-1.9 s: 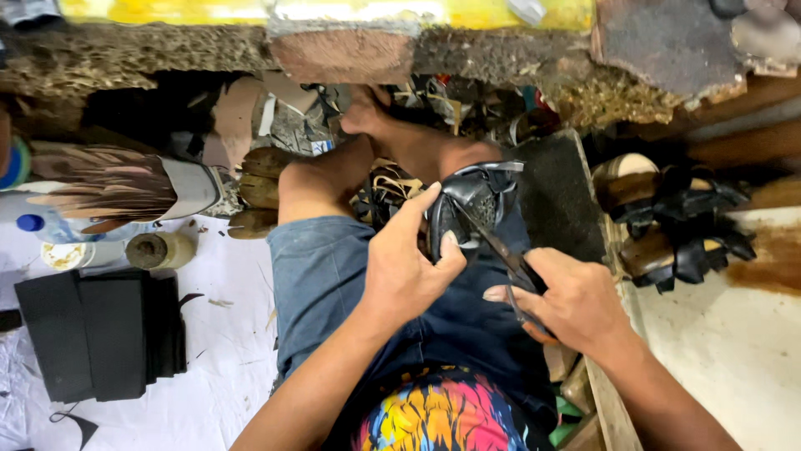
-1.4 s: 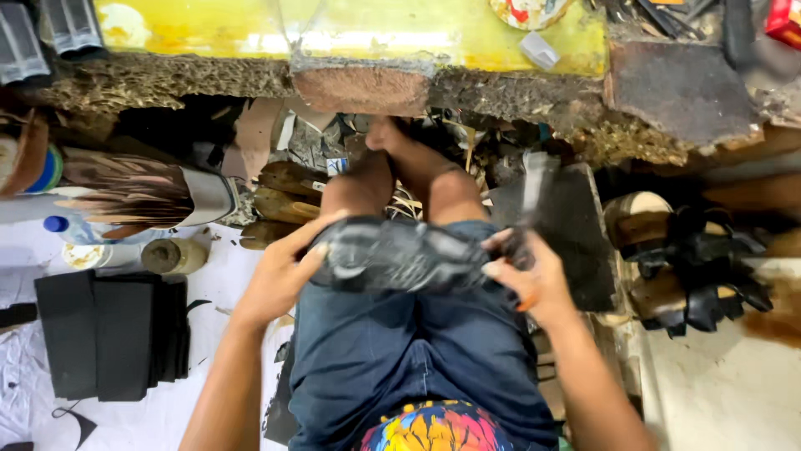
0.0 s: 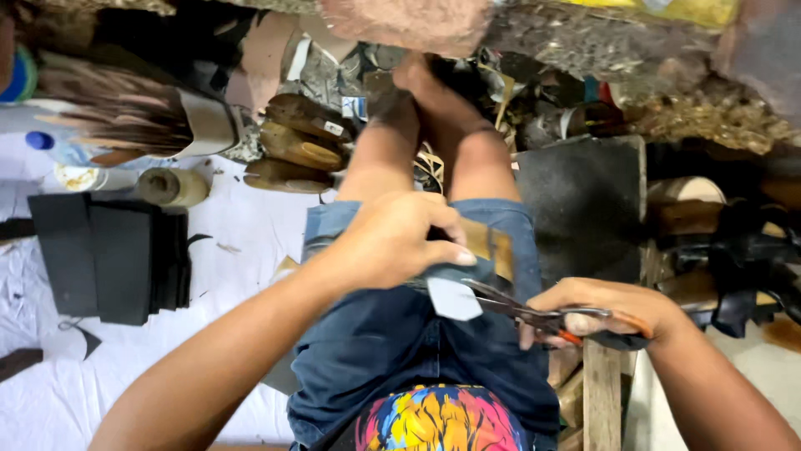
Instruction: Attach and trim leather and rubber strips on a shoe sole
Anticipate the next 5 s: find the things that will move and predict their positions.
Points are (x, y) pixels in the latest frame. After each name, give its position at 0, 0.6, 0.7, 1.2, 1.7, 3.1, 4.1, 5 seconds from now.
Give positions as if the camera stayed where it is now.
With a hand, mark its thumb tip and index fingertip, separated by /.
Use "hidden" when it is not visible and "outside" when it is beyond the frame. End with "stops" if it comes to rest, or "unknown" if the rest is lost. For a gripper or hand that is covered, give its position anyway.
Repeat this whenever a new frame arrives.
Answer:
black sandal on a wooden last: (451, 251) (434, 265) (424, 260) (431, 270) (427, 246) (446, 205) (448, 199) (465, 211)
orange-handled scissors: (544, 319) (544, 304) (542, 299) (559, 338) (531, 216) (573, 199) (587, 177) (573, 226)
left hand: (469, 255)/(457, 249) (489, 263)/(476, 260) (489, 264)/(476, 258) (493, 256)/(479, 250) (472, 276)/(472, 255) (431, 157)/(411, 153) (438, 147)/(409, 158) (443, 148)/(450, 154)
right hand: (573, 322)/(527, 350) (564, 313)/(541, 335) (561, 311)/(546, 330) (583, 365)/(582, 354) (500, 237)/(509, 212) (561, 239)/(599, 188) (579, 214)/(627, 193) (561, 252)/(590, 228)

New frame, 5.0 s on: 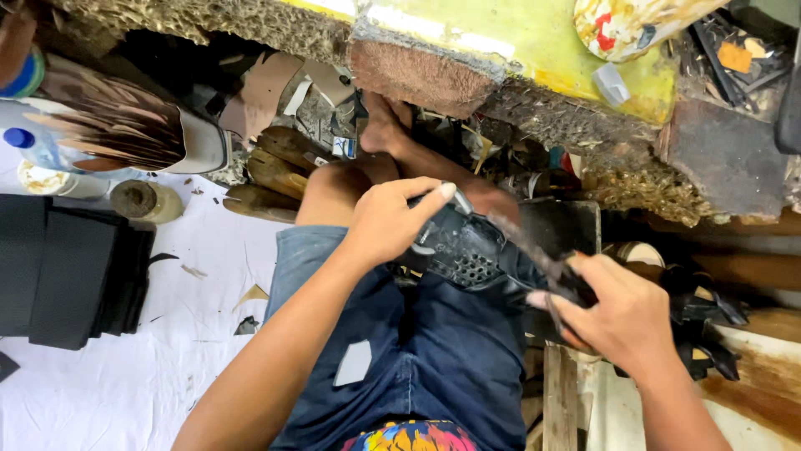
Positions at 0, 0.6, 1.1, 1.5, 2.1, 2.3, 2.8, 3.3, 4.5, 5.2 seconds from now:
black sandal on a wooden last: (461, 248) (422, 265) (433, 271) (437, 287) (431, 283) (430, 283) (425, 286) (428, 282) (422, 223) (444, 265)
orange-handled scissors: (551, 273) (515, 264) (518, 267) (517, 374) (493, 327) (500, 321) (491, 316) (487, 317) (529, 272) (513, 325)
left hand: (449, 190)/(451, 197) (410, 256)/(410, 245) (415, 243)/(415, 231) (413, 280)/(421, 268) (406, 282)/(422, 276) (410, 284)/(423, 278) (409, 283)/(422, 279) (410, 277)/(423, 273) (379, 170)/(379, 150) (480, 225)/(455, 239)
right hand: (539, 295)/(565, 276) (499, 287)/(510, 265) (500, 295)/(518, 267) (513, 397)/(507, 394) (494, 335)/(500, 359) (495, 340)/(525, 349) (492, 313)/(500, 355) (480, 334)/(520, 337) (512, 280)/(509, 283) (541, 321)/(479, 348)

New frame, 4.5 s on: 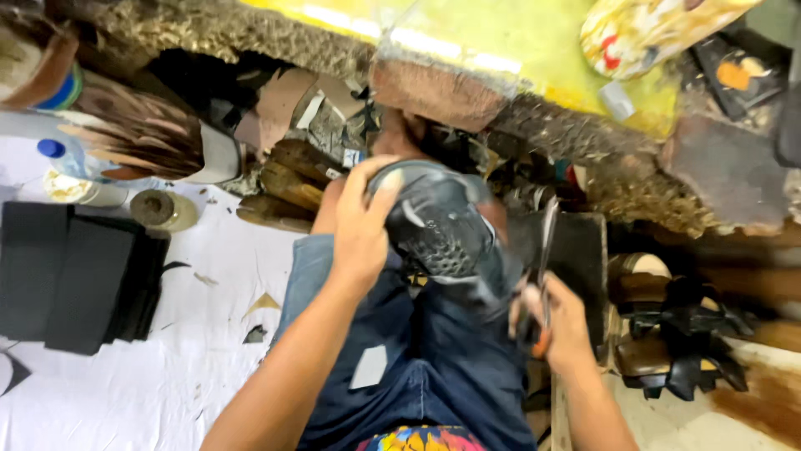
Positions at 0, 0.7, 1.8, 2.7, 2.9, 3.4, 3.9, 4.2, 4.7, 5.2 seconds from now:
black sandal on a wooden last: (441, 228) (458, 271) (475, 270) (489, 284) (488, 285) (486, 294) (480, 281) (474, 281) (498, 293) (497, 293)
orange-handled scissors: (541, 278) (525, 330) (539, 348) (554, 335) (555, 336) (565, 341) (544, 335) (541, 333) (588, 362) (567, 311)
left hand: (401, 178)/(400, 160) (494, 231)/(468, 246) (490, 265)/(489, 228) (489, 280)/(498, 236) (490, 284)/(499, 238) (470, 297)/(497, 244) (463, 287)/(485, 238) (459, 289)/(480, 238) (495, 286)/(499, 240) (499, 276)/(486, 238)
right hand: (523, 286)/(520, 289) (553, 327)/(492, 353) (556, 352)/(515, 360) (596, 331)/(525, 361) (597, 331)/(526, 361) (601, 343)/(539, 374) (580, 337)/(516, 368) (576, 334)/(515, 368) (578, 388)/(576, 365) (553, 338)/(588, 305)

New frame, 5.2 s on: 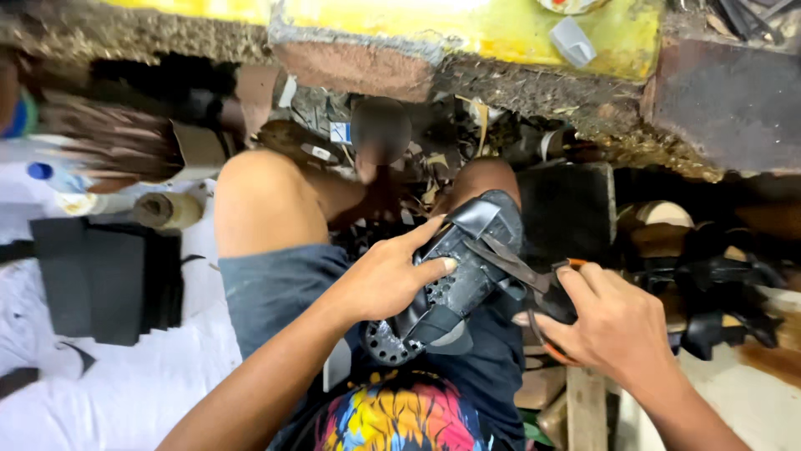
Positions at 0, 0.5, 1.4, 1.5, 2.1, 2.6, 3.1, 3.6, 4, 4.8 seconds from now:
black sandal on a wooden last: (453, 276) (476, 261) (415, 240) (403, 240) (380, 215) (421, 217) (430, 223) (442, 231) (446, 226) (453, 228)
orange-handled scissors: (541, 283) (542, 271) (508, 254) (503, 256) (525, 212) (439, 340) (442, 334) (442, 336) (450, 337) (449, 314)
left hand: (448, 260)/(444, 214) (482, 238)/(465, 214) (420, 221)/(425, 182) (409, 223)/(418, 182) (332, 205)/(343, 182) (375, 227)/(381, 195) (385, 250)/(386, 213) (392, 269)/(388, 228) (393, 263)/(391, 226) (398, 265)/(393, 226)
right hand: (525, 314)/(563, 275) (534, 296)/(575, 279) (500, 279)/(542, 275) (490, 289)/(538, 276) (508, 233)/(499, 235) (489, 333)/(405, 373) (487, 329)/(412, 366) (477, 333)/(420, 370) (495, 336)/(416, 371) (488, 310)/(417, 345)

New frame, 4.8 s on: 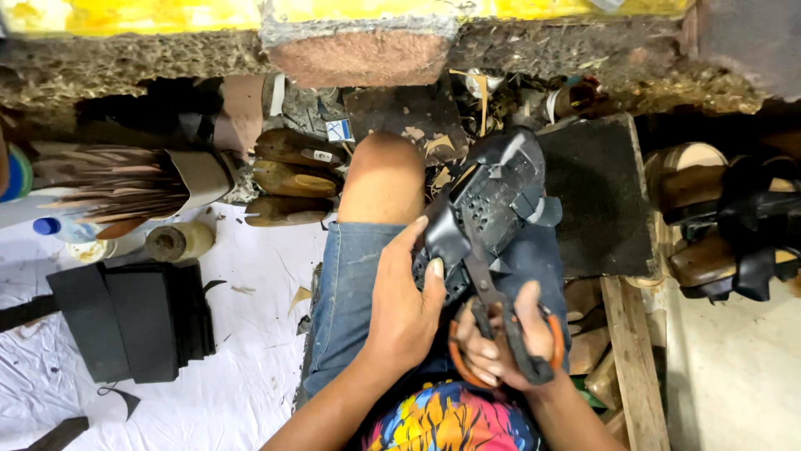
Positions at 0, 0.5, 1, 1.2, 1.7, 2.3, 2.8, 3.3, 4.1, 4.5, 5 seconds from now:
black sandal on a wooden last: (482, 210) (482, 210) (468, 218) (469, 219) (508, 221) (545, 228) (542, 227) (549, 228) (546, 226) (455, 211) (428, 224)
orange-handled scissors: (491, 301) (480, 304) (505, 318) (528, 339) (567, 335) (589, 339) (581, 332) (583, 322) (576, 334) (610, 172) (545, 169)
left hand: (431, 260)/(417, 220) (431, 262)/(418, 223) (455, 327)/(414, 224) (455, 300)/(419, 218) (500, 292)/(469, 213) (530, 296)/(511, 215) (526, 301)/(515, 213) (525, 306)/(521, 219) (516, 295)/(510, 213) (398, 278)/(402, 181) (479, 199)/(470, 153)
right hand: (531, 290)/(462, 339) (518, 296)/(452, 341) (542, 320)/(474, 350) (509, 361)/(512, 334) (539, 373)/(571, 327) (553, 367)/(595, 350) (555, 356)/(605, 367) (558, 351)/(590, 342) (548, 365)/(601, 365) (562, 198)/(587, 178) (503, 204)/(540, 178)

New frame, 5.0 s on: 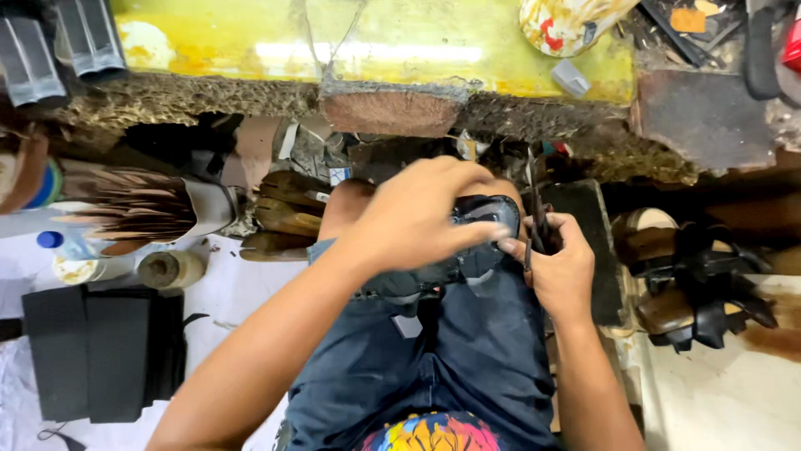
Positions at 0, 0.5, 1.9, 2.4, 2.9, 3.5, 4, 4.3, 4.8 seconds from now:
black sandal on a wooden last: (438, 254) (446, 261) (403, 294) (405, 288) (408, 287) (444, 284) (438, 284) (432, 289) (420, 295)
orange-handled scissors: (536, 215) (549, 247) (573, 302) (571, 320) (593, 333) (551, 277) (544, 265) (549, 265) (537, 334)
left hand: (488, 230)/(479, 194) (476, 196)/(469, 201) (502, 288)/(491, 289) (504, 279)/(495, 279) (506, 265)/(494, 266) (438, 352)/(449, 272) (409, 306)/(425, 283) (403, 279)/(398, 276) (403, 283)/(399, 280)
right hand: (500, 243)/(531, 224) (522, 273)/(546, 251) (582, 318)/(600, 327) (568, 334)/(559, 347) (614, 359)/(605, 347) (522, 298)/(543, 287) (517, 283)/(533, 280) (521, 287)/(538, 275) (500, 361)/(503, 334)

